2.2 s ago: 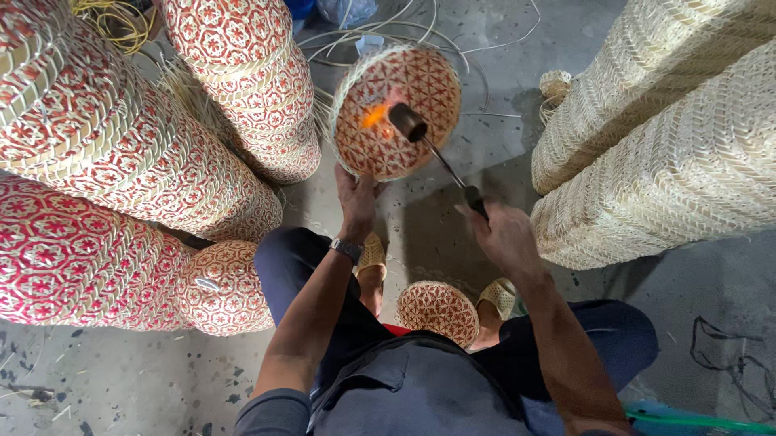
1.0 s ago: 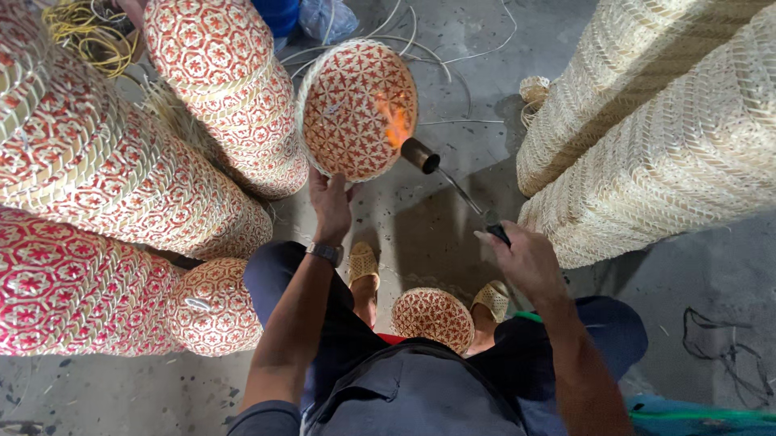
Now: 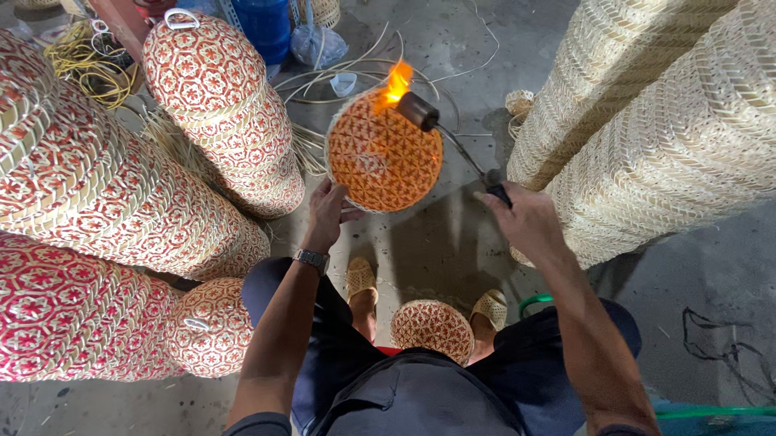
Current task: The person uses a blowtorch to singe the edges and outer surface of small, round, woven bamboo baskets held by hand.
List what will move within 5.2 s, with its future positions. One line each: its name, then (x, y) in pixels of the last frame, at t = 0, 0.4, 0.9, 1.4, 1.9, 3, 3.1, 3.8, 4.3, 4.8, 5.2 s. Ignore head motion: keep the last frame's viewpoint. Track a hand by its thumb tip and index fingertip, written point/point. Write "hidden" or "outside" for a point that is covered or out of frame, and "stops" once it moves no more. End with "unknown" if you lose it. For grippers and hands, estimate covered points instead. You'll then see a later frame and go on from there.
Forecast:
gas blowtorch with green hose: (461, 149) (464, 161) (492, 155) (469, 168) (443, 211) (499, 118) (501, 114) (476, 139) (461, 196) (473, 164) (483, 139)
round red-patterned woven basket: (384, 150) (399, 148) (378, 157) (382, 170) (395, 158) (419, 170) (423, 185) (358, 165) (326, 141) (292, 140) (305, 148)
left hand: (344, 183)/(351, 175) (355, 184)/(363, 176) (336, 185)/(339, 173) (337, 185)/(339, 176) (345, 186)/(353, 177) (361, 220)/(354, 199) (358, 217)/(370, 208) (349, 212)/(341, 213) (291, 169)/(295, 174) (222, 158)/(219, 154) (248, 166)/(244, 143)
right hand: (483, 198)/(494, 192) (484, 208)/(501, 215) (518, 214)/(524, 227) (502, 218)/(503, 227) (472, 229)/(482, 230) (482, 179)/(490, 189) (483, 187)/(494, 193) (500, 197)/(500, 222) (508, 228)/(526, 251) unknown

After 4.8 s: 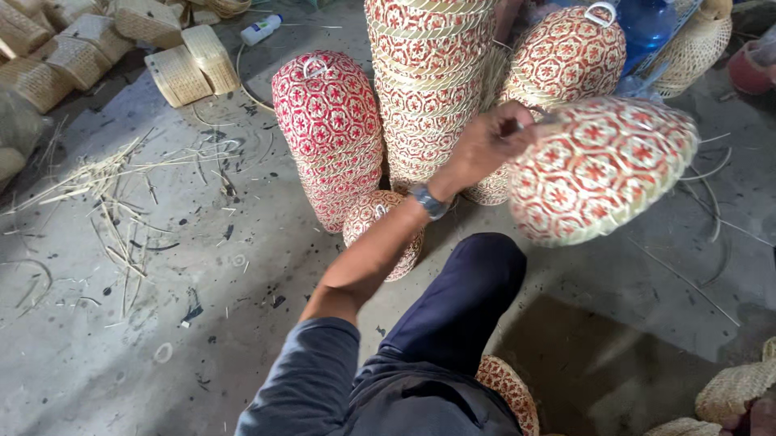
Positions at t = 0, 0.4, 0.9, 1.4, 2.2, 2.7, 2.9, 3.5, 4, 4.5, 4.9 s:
gas blowtorch with green hose: (722, 328) (760, 318) outside (713, 344) (682, 345) (613, 289) (649, 287) (745, 430) (727, 408) (744, 383) (702, 354)
round red-patterned woven basket: (599, 170) (584, 181) (655, 189) (570, 197) (579, 215) (576, 201) (575, 196) (477, 176) (393, 217) stops
left hand: (533, 139)/(533, 135) (527, 156)/(543, 139) (594, 146)/(599, 135) (574, 199)/(560, 196) (533, 162)/(528, 169) (526, 168)/(534, 166) (520, 165)/(528, 169) (439, 135)/(429, 137) (387, 195)/(375, 194) (453, 214)/(450, 202) (468, 340)/(472, 331)

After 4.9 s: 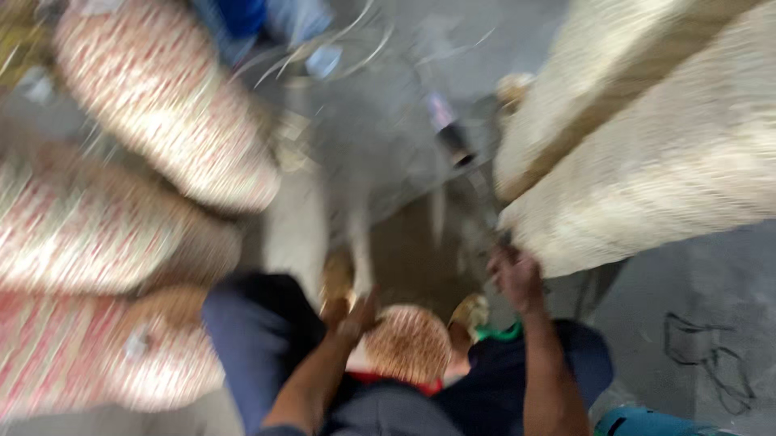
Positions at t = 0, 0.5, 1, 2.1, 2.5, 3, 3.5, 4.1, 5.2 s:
gas blowtorch with green hose: (481, 194) (467, 208) (455, 214) (427, 169) (435, 176) (411, 178) (491, 165) (435, 220) (417, 218)
round red-patterned woven basket: (406, 343) (404, 334) (370, 229) (317, 155) (323, 152) (334, 167) (410, 223) (376, 225) (301, 159)
left hand: (361, 315)/(358, 305) (355, 316)/(351, 302) (355, 252)/(344, 240) (301, 181)/(281, 163) (306, 182)/(287, 162) (322, 202)/(310, 189) (371, 245)/(358, 225) (336, 237)/(342, 223) (289, 203)/(270, 184)
right hand: (496, 243)/(494, 266) (481, 253)/(482, 275) (470, 254)/(470, 264) (440, 221)/(446, 224) (448, 235)/(454, 239) (422, 234)/(435, 240) (474, 226)/(478, 234) (452, 266)/(459, 270) (437, 269)/(446, 265)

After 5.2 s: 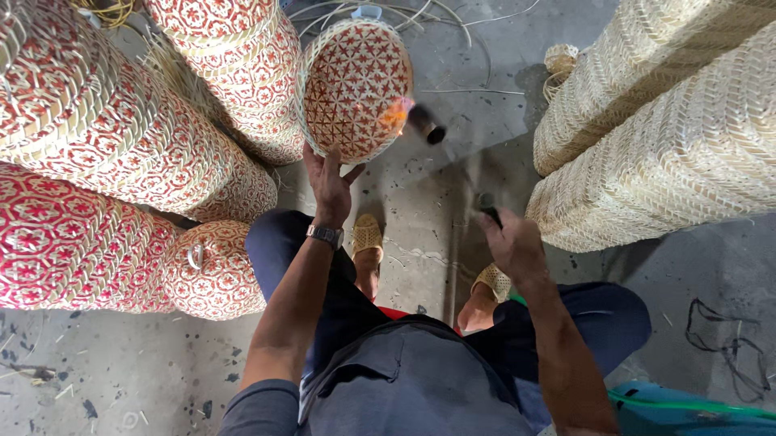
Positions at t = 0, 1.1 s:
gas blowtorch with green hose: (458, 167) (484, 153)
round red-patterned woven basket: (355, 92) (380, 128)
left hand: (334, 148)/(316, 131) (329, 115)/(324, 99)
right hand: (477, 217)/(485, 216) (506, 199)/(516, 205)

